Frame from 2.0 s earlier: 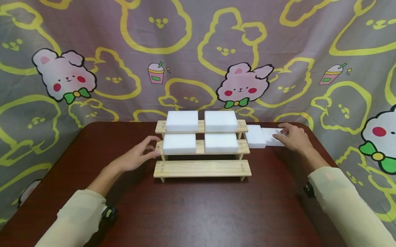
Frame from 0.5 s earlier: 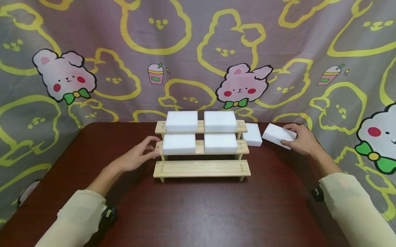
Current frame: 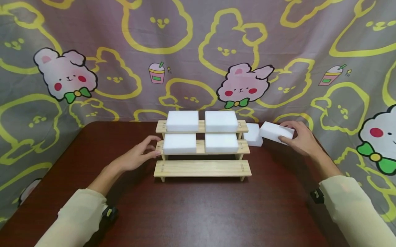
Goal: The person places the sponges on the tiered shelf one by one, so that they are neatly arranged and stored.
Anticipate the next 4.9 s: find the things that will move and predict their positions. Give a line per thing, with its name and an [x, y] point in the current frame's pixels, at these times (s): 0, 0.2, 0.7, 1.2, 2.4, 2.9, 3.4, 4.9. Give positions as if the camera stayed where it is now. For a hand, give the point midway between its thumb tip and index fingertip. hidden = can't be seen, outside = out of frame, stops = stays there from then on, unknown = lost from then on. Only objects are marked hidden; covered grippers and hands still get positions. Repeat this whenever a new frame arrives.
white rectangular sponge: [277, 133] [275, 132] [273, 128] [270, 125] [255, 127] [244, 130] [235, 132] [205, 152]
right hand: [281, 132] [279, 131] [279, 128] [276, 125] [260, 129] [249, 132] [240, 132] [209, 155]

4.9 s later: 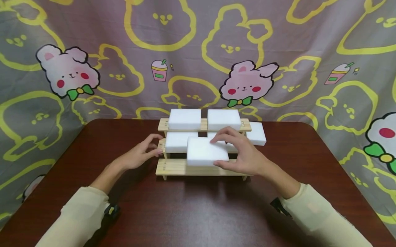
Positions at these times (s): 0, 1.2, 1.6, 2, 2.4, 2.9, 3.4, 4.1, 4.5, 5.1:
white rectangular sponge: [207, 151] [197, 169] [193, 173] [191, 176] [189, 172] [183, 169] [182, 167] stops
right hand: [212, 155] [202, 171] [199, 176] [196, 178] [195, 175] [188, 174] [191, 175] [192, 171] [193, 171] [192, 167]

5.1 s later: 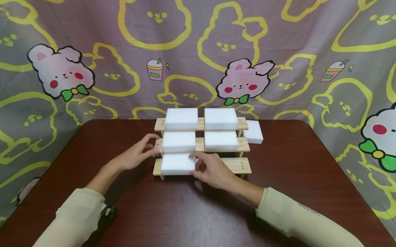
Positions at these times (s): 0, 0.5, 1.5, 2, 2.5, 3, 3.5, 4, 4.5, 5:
right hand: [189, 167] [189, 165] [197, 169] [216, 163] [237, 149] [255, 130] [260, 125] [256, 127] [249, 130] [251, 131]

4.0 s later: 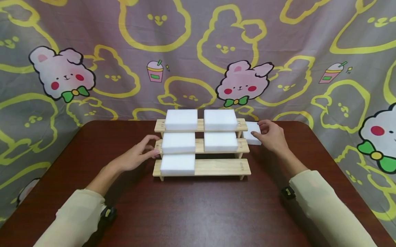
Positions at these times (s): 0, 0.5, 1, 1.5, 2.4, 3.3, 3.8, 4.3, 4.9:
white rectangular sponge: [251, 132] [251, 131] [251, 131] [255, 132] [264, 128] [267, 120] [267, 114] [257, 114] [245, 122]
right hand: [255, 129] [249, 131] [251, 132] [255, 136] [268, 130] [276, 121] [276, 117] [268, 117] [257, 125]

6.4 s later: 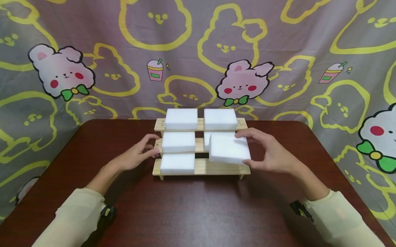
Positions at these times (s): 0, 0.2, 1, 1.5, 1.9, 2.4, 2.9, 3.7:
white rectangular sponge: [230, 148] [227, 153] [224, 167] [223, 171] [223, 169] [223, 169] [223, 164] hidden
right hand: [240, 151] [238, 155] [234, 168] [232, 173] [232, 174] [233, 173] [234, 168] unknown

